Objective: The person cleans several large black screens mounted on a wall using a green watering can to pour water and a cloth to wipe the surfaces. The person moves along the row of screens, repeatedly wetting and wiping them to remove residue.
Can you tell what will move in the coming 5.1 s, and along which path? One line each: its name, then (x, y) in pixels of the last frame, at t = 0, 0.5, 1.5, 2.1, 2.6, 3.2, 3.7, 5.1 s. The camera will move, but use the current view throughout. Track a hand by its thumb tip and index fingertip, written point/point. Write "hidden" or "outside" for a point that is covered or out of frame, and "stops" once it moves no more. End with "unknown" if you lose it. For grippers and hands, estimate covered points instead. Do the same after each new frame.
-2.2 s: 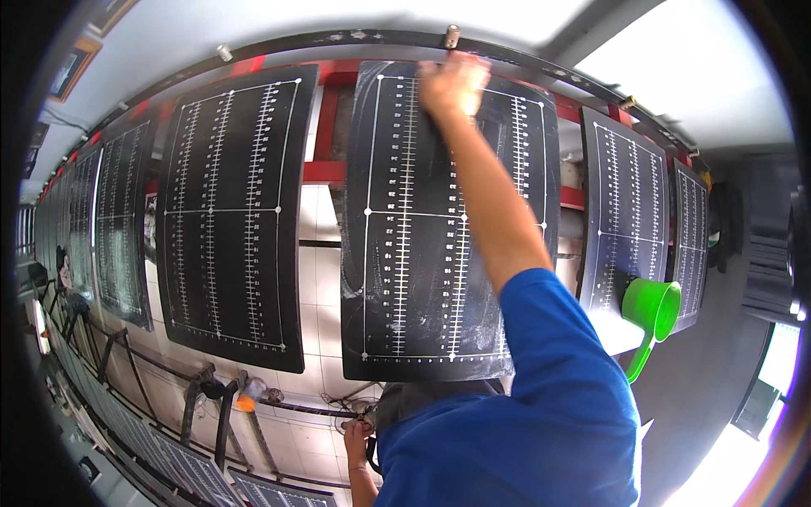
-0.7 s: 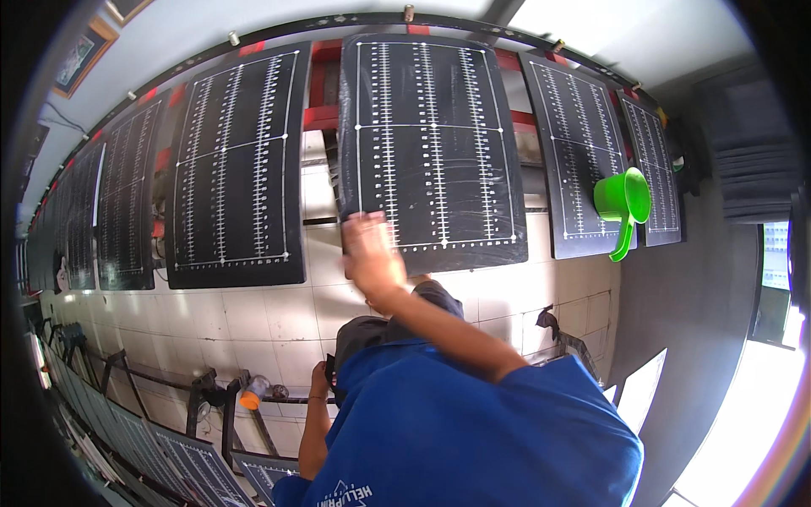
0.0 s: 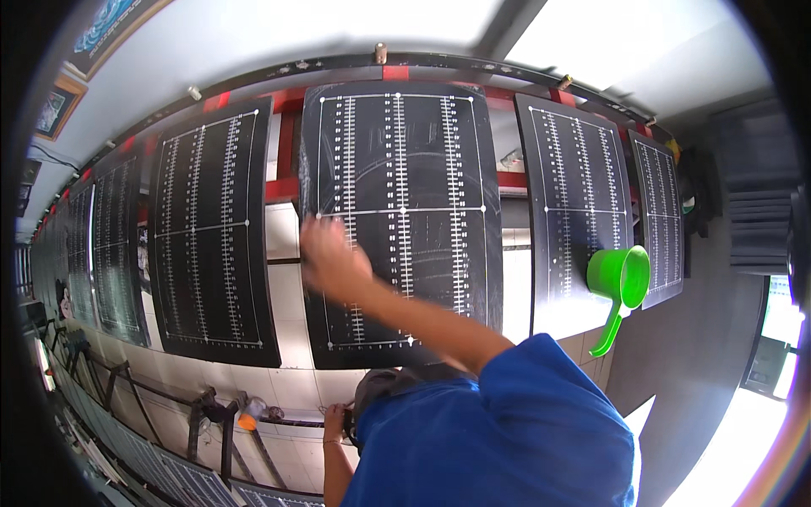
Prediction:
green plastic dipper with handle: (618, 279) (618, 279) (618, 279) (618, 279) (627, 274) (679, 269) stops
left hand: (338, 403)/(342, 403) (390, 428)/(393, 429) (567, 506)/(587, 490) (597, 465)/(608, 454) (609, 317)/(596, 314) (664, 302)/(656, 296) (674, 293)/(660, 287) (470, 402)/(471, 401)
right hand: (334, 244)/(343, 208) (401, 85)/(431, 67) (421, 240)/(414, 233) (650, 268)/(651, 245) (590, 256)/(588, 252) (659, 255)/(657, 253) (684, 246)/(681, 244) (561, 127)/(574, 113)

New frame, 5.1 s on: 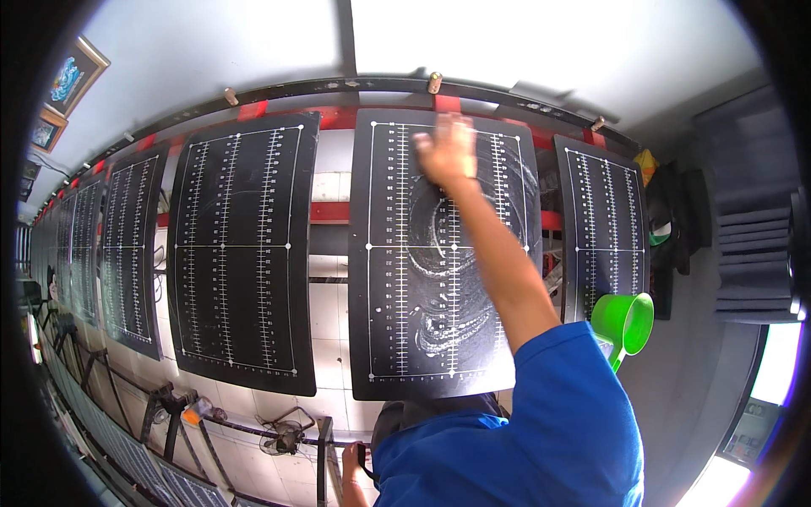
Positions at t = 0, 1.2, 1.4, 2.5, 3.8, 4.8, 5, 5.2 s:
left hand: (355, 441)/(360, 441) (341, 430)/(344, 430) (341, 428)/(346, 427) (346, 439)/(352, 437) (326, 406)/(329, 403) (346, 442)/(350, 441) (347, 439)/(351, 437) (330, 430)/(338, 432)
right hand: (420, 143)/(447, 123) (503, 223)/(528, 204) (506, 348)/(533, 327) (418, 230)/(422, 199) (358, 383)/(373, 348) (340, 334)/(344, 296) (449, 363)/(453, 327) (477, 247)/(507, 225)

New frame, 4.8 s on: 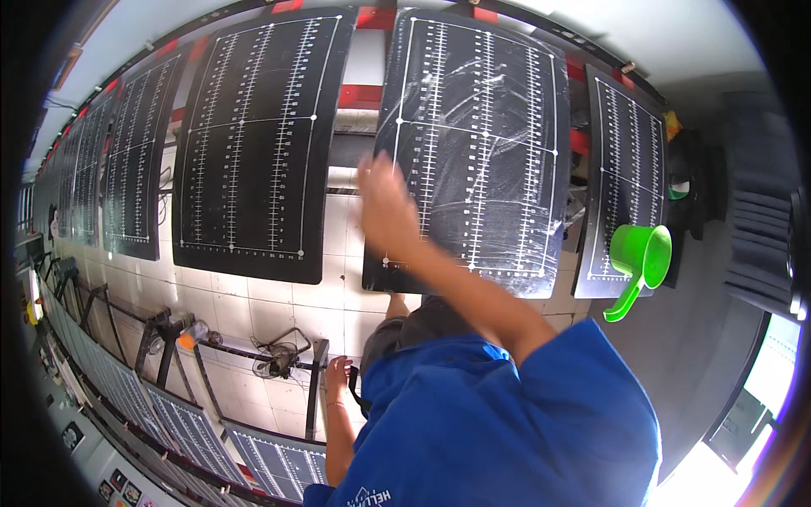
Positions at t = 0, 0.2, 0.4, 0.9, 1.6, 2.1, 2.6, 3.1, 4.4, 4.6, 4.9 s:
left hand: (340, 357)/(344, 356) (341, 354)/(346, 353) (327, 333)/(336, 337) (658, 497)/(675, 476) (320, 340)/(327, 338) (357, 382)/(361, 391) (348, 357)/(353, 360) (342, 347)/(343, 345) (333, 357)/(337, 358) (335, 357)/(340, 359) (345, 359)/(351, 361)
right hand: (359, 213)/(370, 172) (467, 267)/(477, 228) (512, 147)/(543, 135) (546, 202)/(569, 185) (533, 93)/(561, 86) (503, 128)/(523, 103) (435, 156)/(441, 121) (424, 215)/(429, 178) (440, 155)/(453, 122) (474, 75)/(494, 56) (456, 215)/(469, 182)

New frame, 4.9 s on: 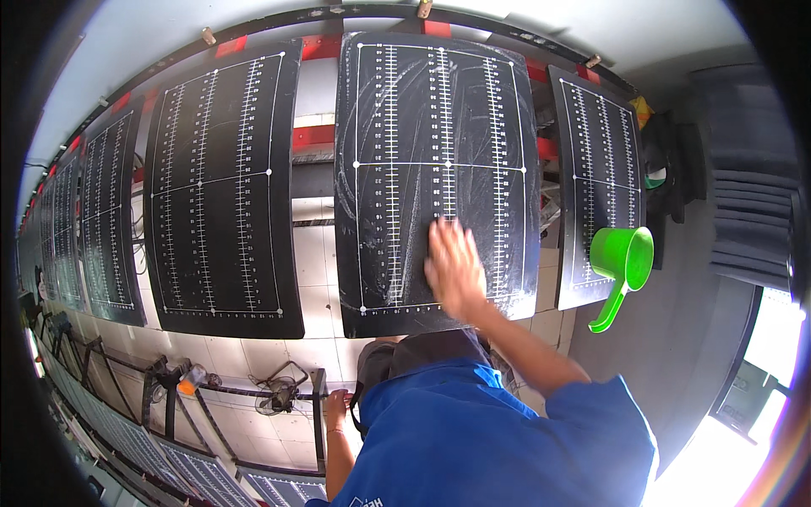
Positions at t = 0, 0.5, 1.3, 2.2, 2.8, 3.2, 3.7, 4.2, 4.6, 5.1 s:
left hand: (341, 389)/(347, 389) (335, 385)/(339, 385) (337, 379)/(341, 378) (342, 403)/(345, 402) (348, 381)/(352, 380) (353, 408)/(359, 407) (327, 375)/(333, 375) (318, 390)/(322, 392) (323, 379)/(328, 382) (370, 406)/(376, 407)
right hand: (429, 249)/(438, 213) (446, 275)/(461, 239) (494, 179)/(516, 152) (448, 46)/(477, 35) (363, 236)/(352, 204) (346, 193)/(348, 156) (441, 289)/(456, 258) (505, 292)/(526, 270) (326, 215)/(334, 175) (485, 47)/(514, 47)

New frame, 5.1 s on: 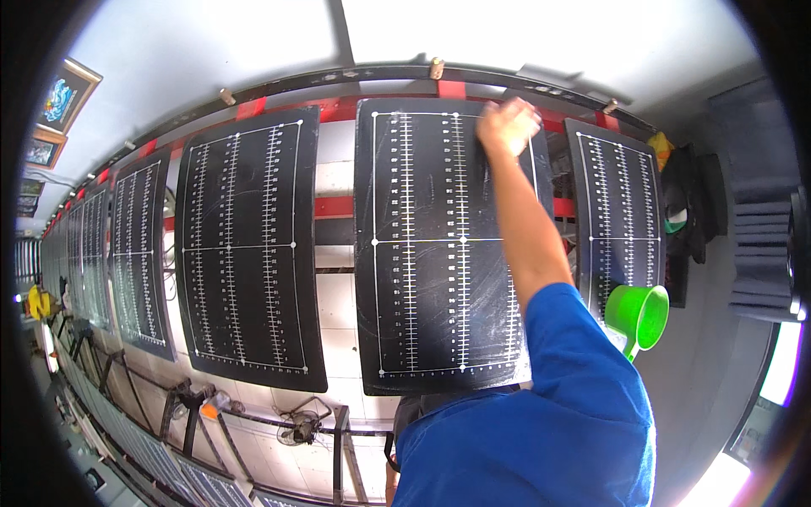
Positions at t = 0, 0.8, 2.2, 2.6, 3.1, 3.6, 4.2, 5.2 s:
green plastic dipper with handle: (636, 317) (636, 317) (633, 311) (621, 329) (609, 350) (523, 442) (432, 449) (449, 431)
left hand: (392, 449)/(397, 450) (352, 418)/(357, 423) (621, 356)/(605, 350) (622, 371)/(606, 360) (610, 391)/(593, 387) (537, 465)/(521, 460) (449, 458)/(450, 455) (458, 444)/(463, 445)
right hand: (492, 104)/(521, 99) (424, 367)/(418, 356) (617, 302)/(612, 284) (634, 307)/(631, 298) (630, 217)/(630, 202) (630, 200)/(642, 188) (652, 224)/(655, 208) (596, 266)/(594, 243)

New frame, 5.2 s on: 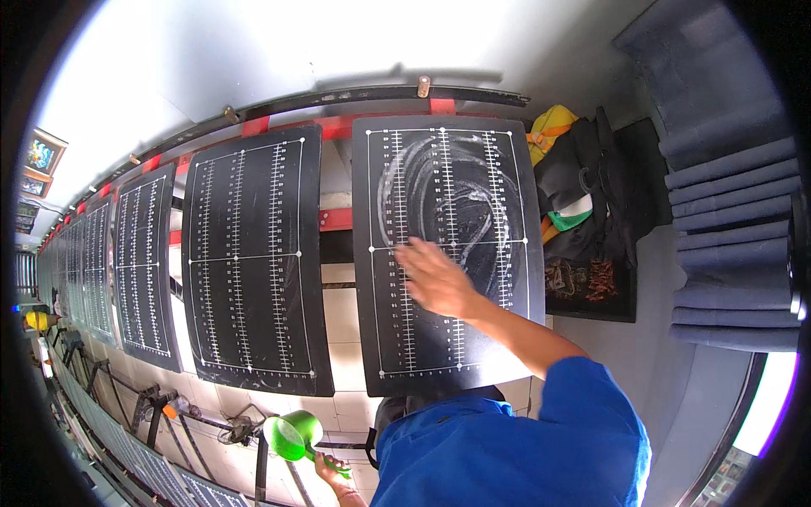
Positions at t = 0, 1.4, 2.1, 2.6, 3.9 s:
green plastic dipper with handle: (294, 435) (292, 428) (283, 416) (287, 411) (301, 427)
left hand: (313, 452)/(321, 455) (314, 451)/(319, 453) (303, 436)/(309, 439) (309, 432)/(312, 435) (330, 450)/(334, 453)
right hand: (409, 283)/(403, 254) (512, 143)/(524, 130) (399, 307)/(417, 274) (383, 373)/(400, 338) (360, 243)/(377, 210)

